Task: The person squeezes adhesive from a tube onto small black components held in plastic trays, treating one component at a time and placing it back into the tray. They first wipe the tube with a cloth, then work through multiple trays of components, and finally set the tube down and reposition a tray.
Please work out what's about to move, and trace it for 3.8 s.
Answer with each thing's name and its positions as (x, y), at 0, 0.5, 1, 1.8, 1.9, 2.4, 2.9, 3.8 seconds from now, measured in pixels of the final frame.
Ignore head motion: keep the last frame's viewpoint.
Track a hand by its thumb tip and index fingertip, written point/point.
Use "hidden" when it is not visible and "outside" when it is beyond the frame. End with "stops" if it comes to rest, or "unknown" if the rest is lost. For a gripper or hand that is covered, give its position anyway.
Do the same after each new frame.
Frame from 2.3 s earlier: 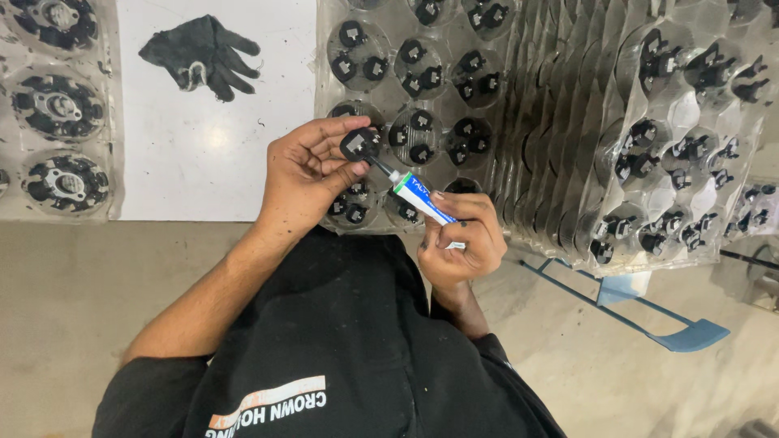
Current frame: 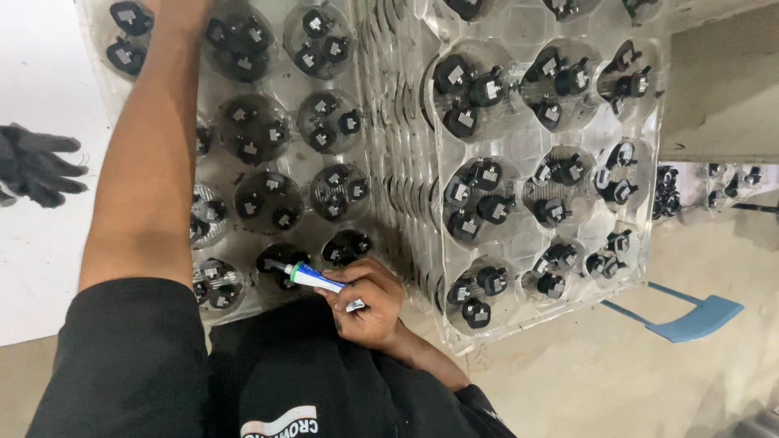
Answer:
blue and white adhesive tube: (319, 280) (317, 280) (337, 252) (339, 258) (331, 262) (331, 277) (332, 280) (342, 270)
small black component: hidden hidden outside (254, 213) (247, 216) (255, 232) (259, 228) (281, 243)
right hand: (321, 287)/(344, 301) (318, 289)/(341, 300) (339, 260)/(360, 273) (342, 262)/(366, 291) (334, 266)/(357, 297) (341, 274)/(360, 310) (342, 279)/(362, 314) (350, 270)/(372, 308)

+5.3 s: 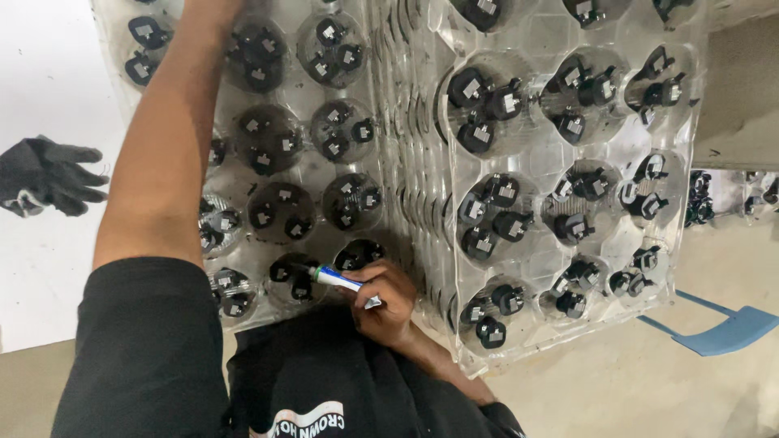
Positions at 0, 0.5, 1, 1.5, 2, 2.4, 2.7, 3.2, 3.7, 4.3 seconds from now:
blue and white adhesive tube: (341, 281) (339, 269) (352, 242) (349, 224) (352, 272) (348, 279) (349, 275) (358, 269) stops
small black component: hidden hidden (266, 0) (263, 175) (270, 236) (273, 244) (270, 240) (292, 239) (297, 244) (289, 243)
right hand: (341, 286)/(364, 300) (339, 277)/(355, 285) (353, 249)/(367, 255) (352, 234)/(369, 248) (356, 270)/(383, 303) (351, 276)/(383, 312) (356, 272)/(383, 312) (359, 267)/(388, 307) (366, 269)/(388, 309) (363, 266)/(386, 301)

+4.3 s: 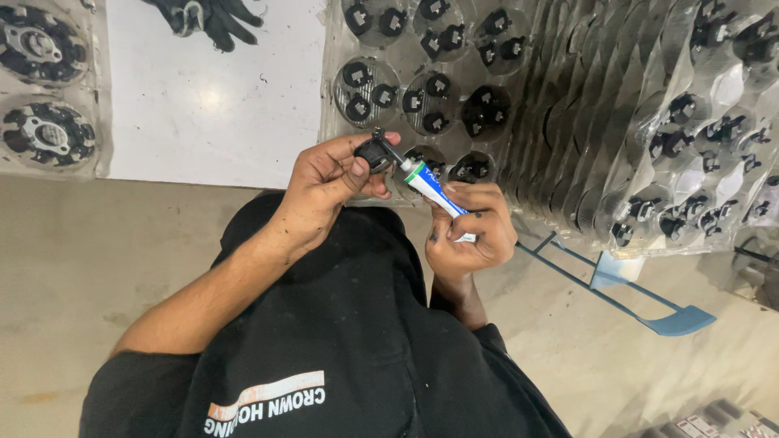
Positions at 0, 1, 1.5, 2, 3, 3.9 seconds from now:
blue and white adhesive tube: (432, 190) (416, 204) (404, 200) (422, 183) (433, 171) (432, 173)
small black component: hidden hidden hidden outside (374, 106) (372, 101)
right hand: (440, 192)/(459, 229) (414, 209)/(430, 234) (401, 204)/(419, 225) (419, 190)/(434, 207) (439, 175)/(456, 205) (440, 184)/(457, 218)

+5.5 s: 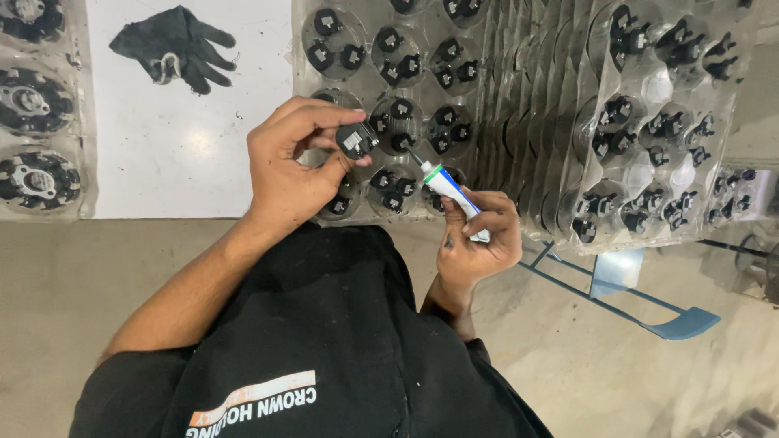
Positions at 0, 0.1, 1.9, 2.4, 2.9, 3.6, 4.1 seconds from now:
blue and white adhesive tube: (450, 192) (454, 194) (354, 236) (383, 219) (430, 194) (410, 207) (408, 211)
small black component: hidden hidden hidden (363, 9) (351, 137) (347, 149) (348, 157)
right hand: (447, 191)/(471, 228) (452, 192)/(473, 229) (354, 247)/(370, 254) (383, 226)/(399, 240) (426, 206)/(453, 218) (415, 205)/(434, 239) (418, 212)/(438, 247)

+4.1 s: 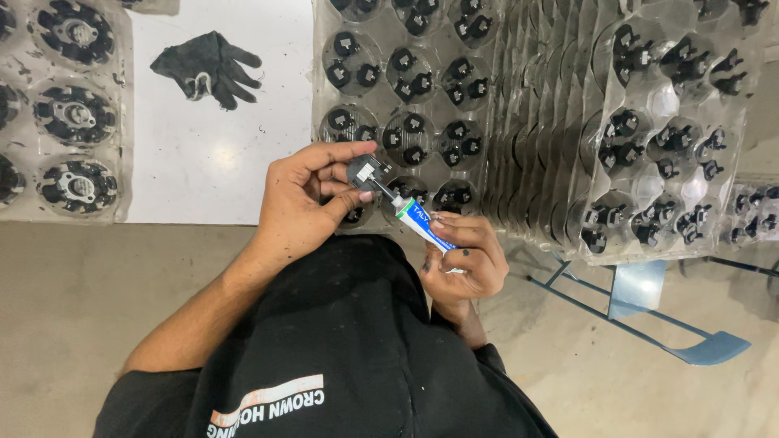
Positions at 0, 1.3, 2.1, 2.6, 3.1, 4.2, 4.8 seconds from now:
blue and white adhesive tube: (421, 224) (425, 223) (447, 220) (401, 266) (388, 247) (147, 94) hidden
small black component: (365, 172) (374, 192) (391, 38) hidden hidden hidden hidden
left hand: (363, 192)/(370, 148) (366, 199)/(381, 176) (388, 59)/(385, 26) unknown
right hand: (431, 225)/(451, 259) (435, 225)/(453, 261) (447, 223)/(465, 250) (401, 270)/(421, 286) (389, 255)/(412, 265) (397, 250)/(411, 234) (477, 288)/(486, 285)

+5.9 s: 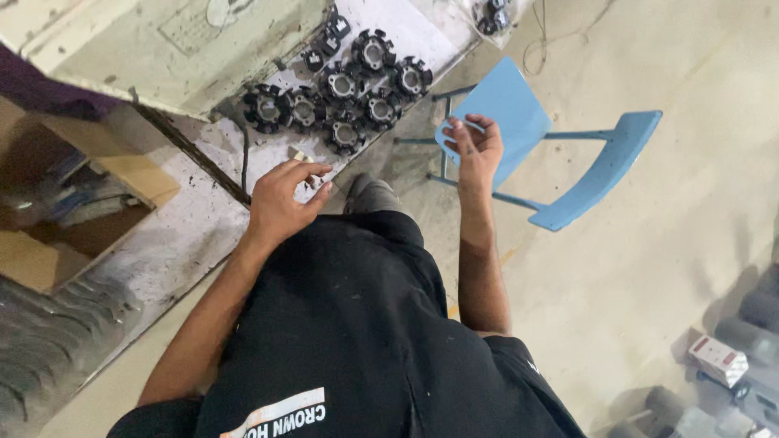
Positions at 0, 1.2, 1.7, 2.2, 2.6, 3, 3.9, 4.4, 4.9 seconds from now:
clear plastic tray of black components: (493, 15) outside outside outside outside outside outside outside outside
right hand: (458, 119)/(468, 112) (486, 55)/(512, 31) outside outside outside outside unknown

